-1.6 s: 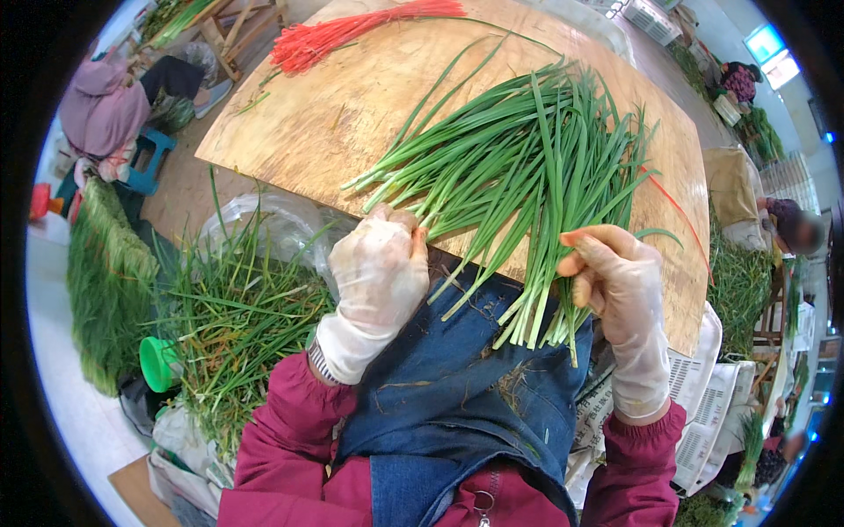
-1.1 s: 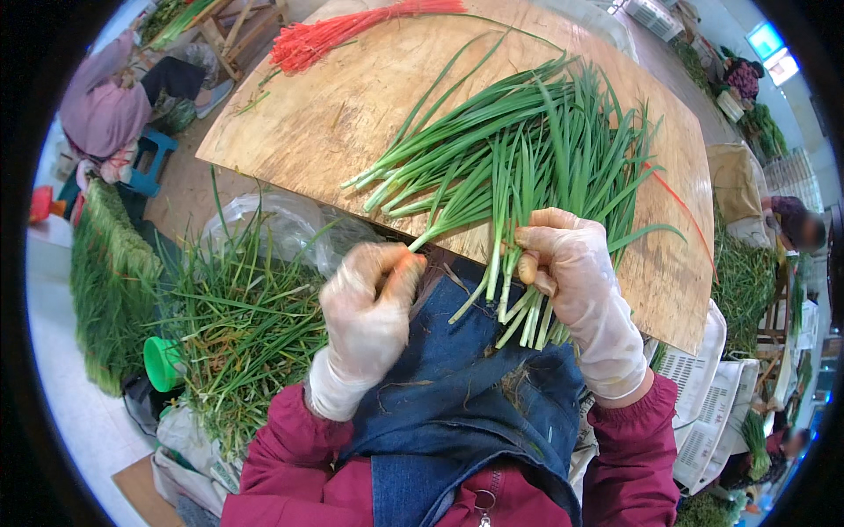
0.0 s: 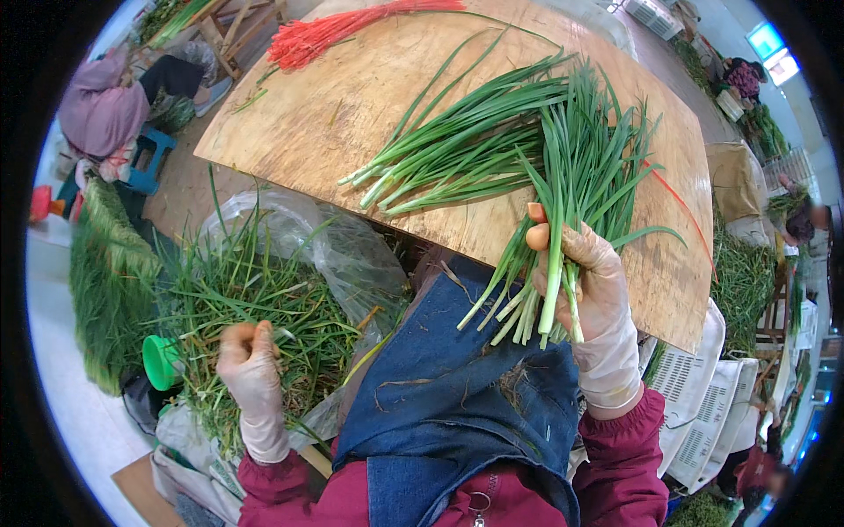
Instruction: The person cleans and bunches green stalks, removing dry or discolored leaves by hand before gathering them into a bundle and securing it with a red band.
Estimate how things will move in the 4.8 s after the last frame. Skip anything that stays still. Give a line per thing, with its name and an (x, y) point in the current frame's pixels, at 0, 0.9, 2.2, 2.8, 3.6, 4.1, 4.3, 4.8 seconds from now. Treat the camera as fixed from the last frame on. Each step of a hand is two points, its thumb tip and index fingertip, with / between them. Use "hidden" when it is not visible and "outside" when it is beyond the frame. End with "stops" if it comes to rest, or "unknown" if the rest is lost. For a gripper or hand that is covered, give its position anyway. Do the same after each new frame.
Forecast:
bunch of cleaned green chives: (574, 178) (569, 191) (570, 197) (573, 187) (551, 172) (549, 167) (548, 170) (556, 175)
left hand: (261, 323)/(262, 331) (468, 281)/(458, 274) (500, 286)/(497, 303) (518, 279)/(525, 306) (392, 194)/(383, 181) (439, 250)/(445, 263) (451, 262)/(458, 273) (317, 278)/(302, 303)
right hand: (571, 229)/(541, 211) (582, 257)/(569, 254) (553, 245)/(557, 245) (513, 257)/(521, 244) (547, 220)/(553, 212) (495, 225)/(495, 234) (490, 222)/(487, 225) (547, 220)/(536, 212)

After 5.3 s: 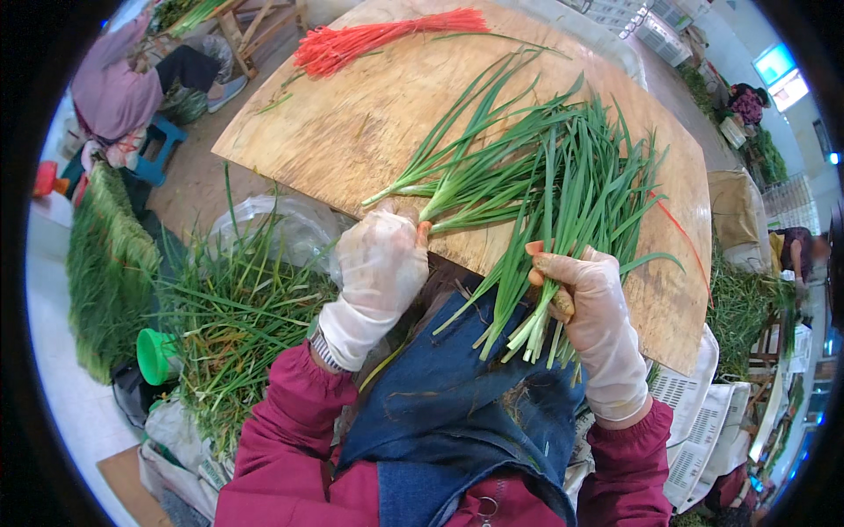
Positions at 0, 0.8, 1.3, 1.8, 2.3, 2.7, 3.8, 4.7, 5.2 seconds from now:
bunch of cleaned green chives: (574, 198) (566, 204) (575, 206) (574, 227) (580, 236) (575, 224) (587, 218) (576, 230) (594, 238)
left hand: (424, 227)/(408, 217) (482, 291)/(486, 281) (484, 282)/(481, 262) (484, 235)/(455, 204) (521, 302)/(527, 278) (556, 335)/(561, 321) (468, 273)/(469, 275) (528, 323)/(523, 318) (550, 338)/(545, 339)
right hand: (543, 257)/(536, 249) (522, 265)/(516, 265) (555, 275)/(545, 268) (622, 315)/(613, 319) (590, 309)/(592, 304) (581, 305)/(588, 299) (508, 251)/(508, 257) (590, 297)/(590, 282) (600, 296)/(591, 279)

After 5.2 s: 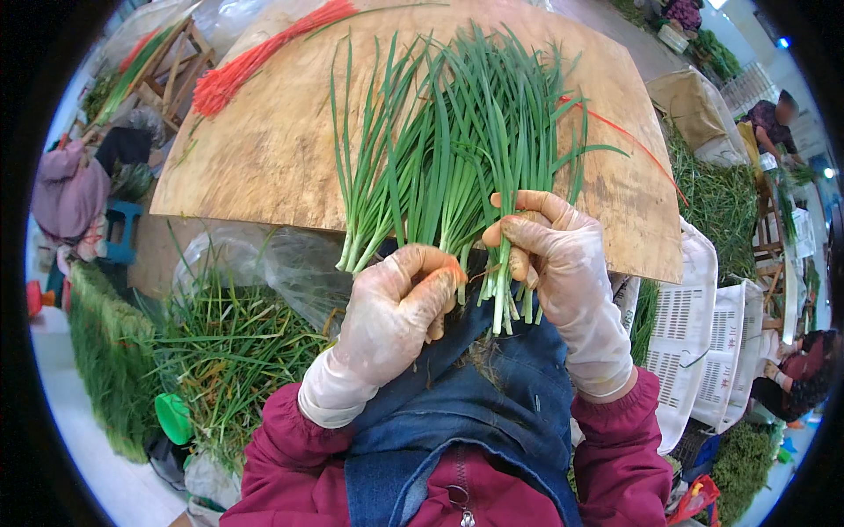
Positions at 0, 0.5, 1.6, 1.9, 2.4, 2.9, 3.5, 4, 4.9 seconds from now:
bunch of cleaned green chives: (477, 158) (476, 156) (478, 145) (427, 157) (429, 174) (421, 191) outside (502, 29) (568, 124)
left hand: (456, 280)/(456, 283) (500, 277)/(502, 273) (424, 246)/(433, 248) (387, 300)/(387, 292) (316, 241)/(347, 235) (340, 272)/(366, 269) (385, 164)/(399, 72) (506, 103)/(493, 56) (558, 175)/(538, 88)
right hand: (510, 218)/(504, 205) (499, 237)/(498, 220) (464, 233)/(493, 223) (401, 279)/(446, 229) (436, 249)/(435, 230) (416, 279)/(433, 260) (340, 160)/(449, 44) (465, 66)/(492, 30) (570, 115)/(545, 91)

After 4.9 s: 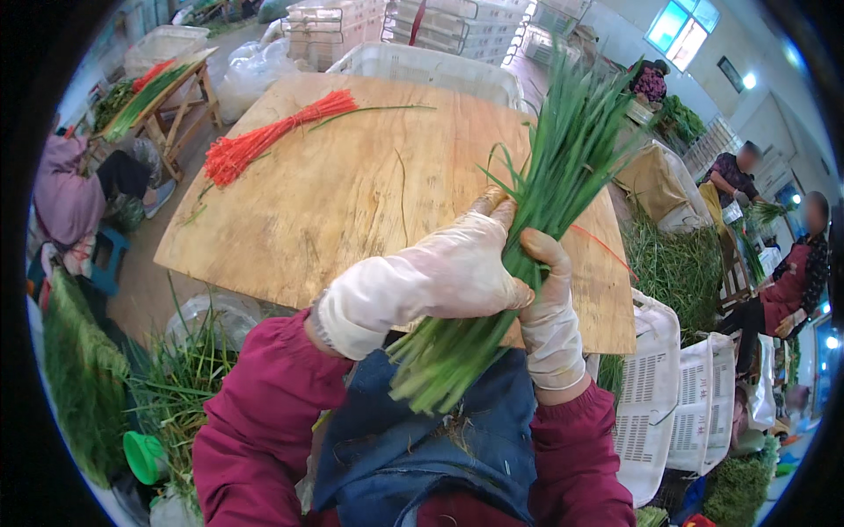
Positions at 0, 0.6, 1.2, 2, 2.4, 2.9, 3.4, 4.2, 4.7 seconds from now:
bunch of cleaned green chives: (527, 237) (531, 291) (474, 309) (489, 312) (482, 313) (521, 339) (413, 328) (408, 312) (407, 296)
left hand: (517, 281)/(506, 206) (497, 309)/(495, 289) (206, 266)/(201, 243) (493, 233)/(493, 226) (426, 227)/(427, 223) (388, 377)/(385, 361) (382, 376)/(418, 368) (382, 370)/(400, 358) (422, 376)/(427, 367)
right hand: (529, 231)/(511, 208) (551, 331)/(495, 305) (484, 343)/(449, 324) (477, 347)/(454, 335) (484, 346)/(460, 332) (547, 319)/(501, 297) (404, 259)/(401, 273) (475, 374)/(445, 364) (404, 407)/(403, 393)

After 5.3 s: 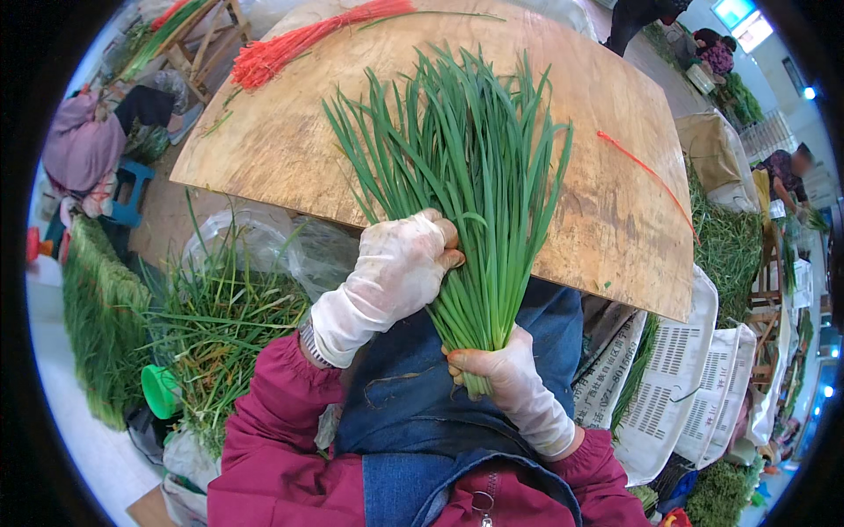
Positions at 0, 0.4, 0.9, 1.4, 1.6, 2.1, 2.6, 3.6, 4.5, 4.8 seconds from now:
bunch of cleaned green chives: (477, 217) (472, 223) (470, 221) (456, 234) (515, 222) (687, 104) (447, 207) (588, 130) (735, 185) (758, 243)
single red band: (653, 174) (653, 174) (653, 174) (653, 174) (653, 174) (653, 174) (653, 174) (653, 174) (658, 192) (660, 196)
left hand: (455, 262)/(448, 247) (216, 188)/(212, 184) (412, 280)/(445, 250) (385, 367)/(393, 361) (445, 379)/(447, 368) (431, 162)/(421, 162) (412, 351)/(408, 294) (548, 278)/(513, 181) (705, 183)/(689, 143) (623, 160)/(620, 151)
right hand: (452, 357)/(457, 332) (477, 397)/(484, 358) (468, 389)/(470, 365) (470, 403)/(469, 376) (552, 406)/(535, 370) (702, 310)/(654, 238) (448, 373)/(439, 340) (533, 195)/(553, 132) (723, 173)/(710, 158) (764, 231)/(751, 218)

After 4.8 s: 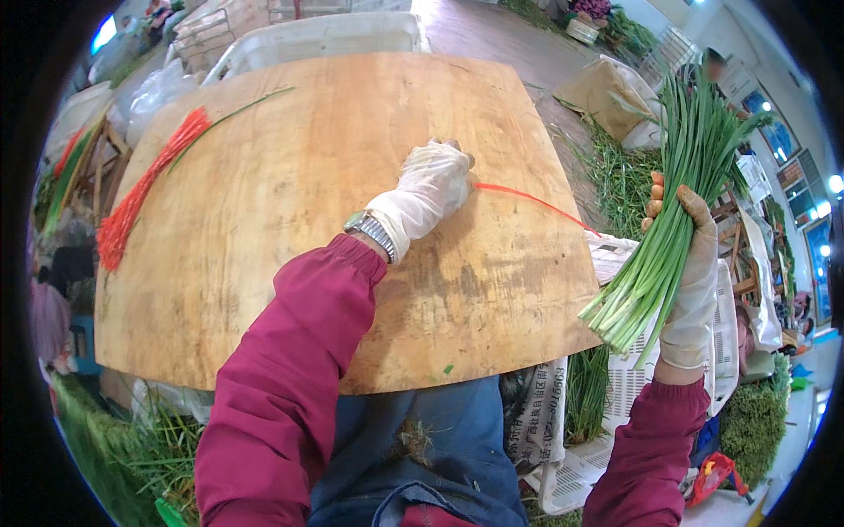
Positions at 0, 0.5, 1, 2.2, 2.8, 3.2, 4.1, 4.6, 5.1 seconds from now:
bunch of cleaned green chives: (675, 211) (560, 212) (506, 220) stops
single red band: (530, 198) (485, 231) (468, 236) (504, 207) stops
handful of untrimmed chives with yellow leaves: hidden hidden hidden hidden (565, 381) (552, 378) (550, 374) (611, 369) (665, 407)
left hand: (464, 181)/(460, 171) (435, 238)/(439, 228) (437, 242)/(438, 231) (527, 401)/(552, 380) (529, 389)/(547, 378) (532, 390)/(546, 380) (531, 388)/(546, 380) (531, 388)/(547, 380) (561, 439)/(555, 414)
right hand: (682, 188)/(658, 177) (544, 180)/(542, 188) (486, 196)/(502, 208) (600, 417)/(599, 416) (516, 448)/(524, 446) (493, 444)/(520, 441) (507, 440)/(513, 439) (562, 432)/(555, 430) (600, 469)/(590, 442)

